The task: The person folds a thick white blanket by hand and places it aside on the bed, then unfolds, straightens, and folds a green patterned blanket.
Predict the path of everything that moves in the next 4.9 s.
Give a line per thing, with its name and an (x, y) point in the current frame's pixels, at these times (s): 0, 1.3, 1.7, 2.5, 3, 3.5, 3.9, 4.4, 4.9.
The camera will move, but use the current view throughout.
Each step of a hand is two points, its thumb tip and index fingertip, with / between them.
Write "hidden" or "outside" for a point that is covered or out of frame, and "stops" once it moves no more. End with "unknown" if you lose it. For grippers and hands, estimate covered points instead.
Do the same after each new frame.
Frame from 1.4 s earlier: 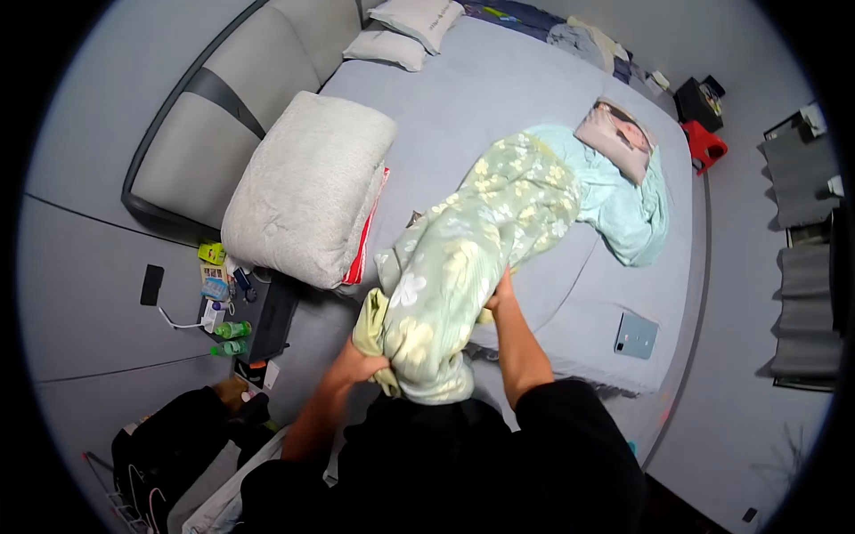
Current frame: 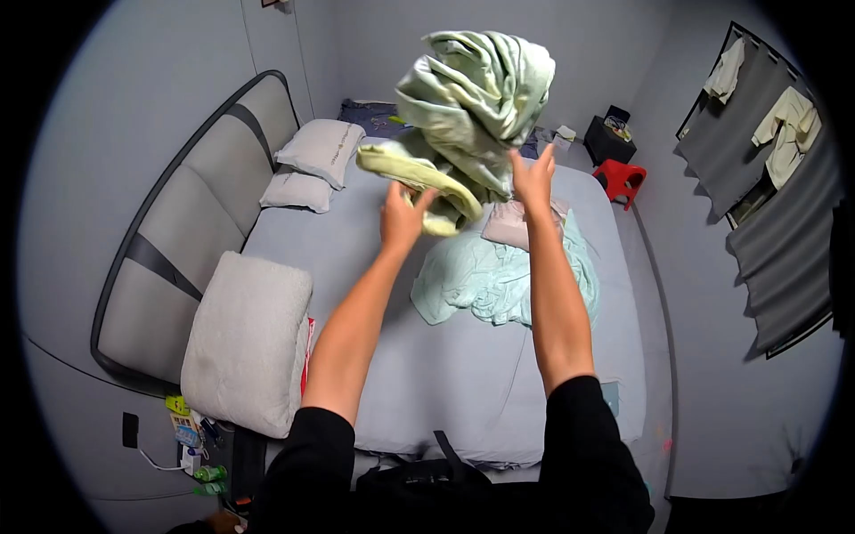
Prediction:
green floral blanket: (468, 117) (388, 309) (429, 353) (447, 379) (433, 383) (420, 389) (426, 391) (421, 374) (427, 368)
left hand: (435, 190)/(412, 187) (345, 430)/(342, 435) (237, 378)/(246, 391) (251, 411)/(252, 409) (256, 417)/(244, 407) (259, 409)/(252, 398) (286, 416)/(281, 405) (243, 429)/(240, 425) (280, 439)/(286, 430)
right hand: (515, 154)/(551, 147) (399, 351)/(412, 341) (574, 438)/(570, 438) (578, 459)/(578, 453) (586, 450)/(585, 447) (591, 461)/(589, 461) (588, 457)/(582, 455) (578, 483)/(572, 481) (526, 470)/(513, 470)

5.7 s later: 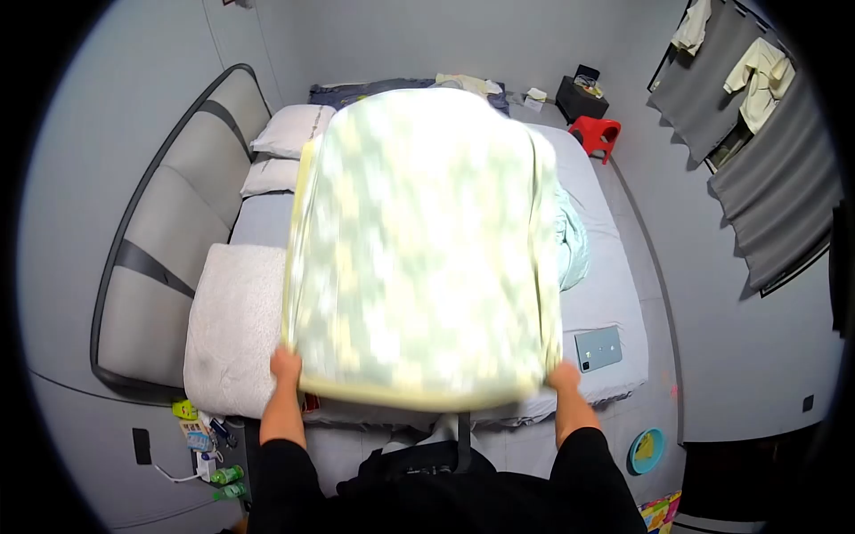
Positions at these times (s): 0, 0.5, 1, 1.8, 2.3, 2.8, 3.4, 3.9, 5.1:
green floral blanket: (425, 247) (426, 320) (419, 289) (410, 270) (410, 329) (398, 318) (391, 312) (399, 316) (401, 303)
left hand: (296, 351)/(286, 350) (329, 398)/(325, 394) (347, 289)/(351, 291) (232, 312)/(235, 304) (242, 372)/(251, 363) (343, 370)/(335, 364) (374, 384)/(380, 375) (385, 376)/(390, 371) (257, 324)/(263, 320)
right hand: (551, 374)/(559, 369) (519, 423)/(528, 424) (513, 296)/(504, 297) (606, 343)/(599, 340) (602, 406)/(597, 404) (455, 357)/(460, 353) (398, 401)/(388, 381) (407, 399)/(398, 374) (478, 394)/(486, 384)

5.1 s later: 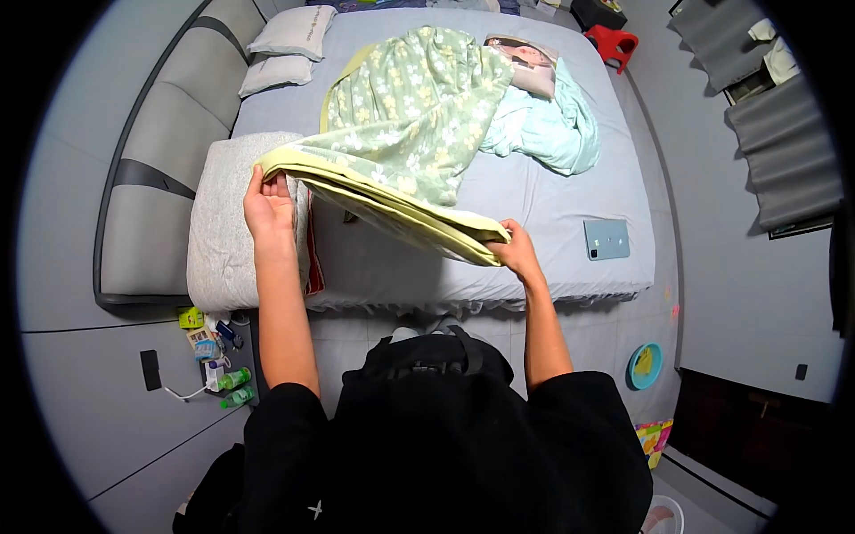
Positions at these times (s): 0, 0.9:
left hand: (256, 166)/(263, 164) (332, 266)/(335, 259)
right hand: (488, 244)/(497, 233) (537, 250)/(534, 246)

